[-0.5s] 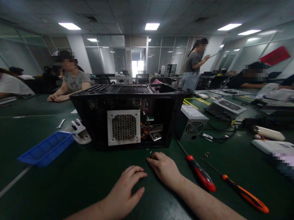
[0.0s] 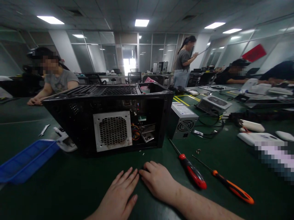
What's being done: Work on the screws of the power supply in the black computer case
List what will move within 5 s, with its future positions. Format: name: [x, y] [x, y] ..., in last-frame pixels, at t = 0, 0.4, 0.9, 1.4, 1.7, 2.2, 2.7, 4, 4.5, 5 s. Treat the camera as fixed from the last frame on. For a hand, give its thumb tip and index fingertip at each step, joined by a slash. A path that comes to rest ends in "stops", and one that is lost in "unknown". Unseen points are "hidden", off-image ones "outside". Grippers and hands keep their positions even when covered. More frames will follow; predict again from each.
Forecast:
orange and black screwdriver: [221, 178] [221, 178] [221, 178] [221, 178] [221, 178] [224, 173] [158, 154] [133, 128] [135, 132] [172, 169]
left hand: [136, 195]/[142, 175] [136, 195]/[141, 175] [131, 181]/[136, 175] [144, 190]/[144, 182] [106, 185]/[108, 176] [80, 184]/[83, 184] [101, 134]/[92, 123] [100, 124]/[106, 123] [99, 125]/[105, 126] unknown
right hand: [142, 178]/[140, 171] [143, 180]/[142, 174] [140, 171]/[142, 168] [156, 200]/[155, 194] [255, 183]/[248, 186] [221, 175]/[221, 173] [139, 150]/[140, 144] [125, 125]/[132, 122] [130, 131]/[135, 126] [158, 169]/[162, 162]

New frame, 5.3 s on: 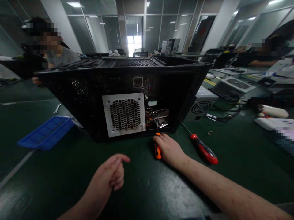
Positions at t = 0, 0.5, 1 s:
small silver screw: hidden [136, 178] [136, 167]
left hand: [121, 158]/[126, 158] [134, 161]/[143, 159] [134, 156]/[141, 152]

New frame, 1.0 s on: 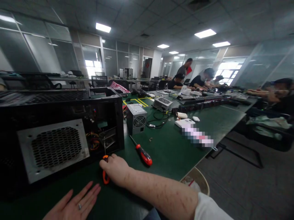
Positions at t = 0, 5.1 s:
silver power supply with honeycomb grille: [56, 150] [71, 146]
left hand: [76, 192]/[89, 183] [39, 148]/[37, 140]

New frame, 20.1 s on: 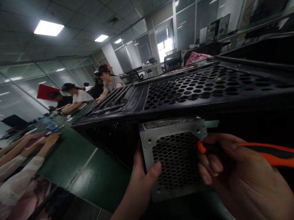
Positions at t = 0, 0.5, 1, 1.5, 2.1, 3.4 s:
orange and black screwdriver: [234, 150] [231, 206] outside outside outside outside

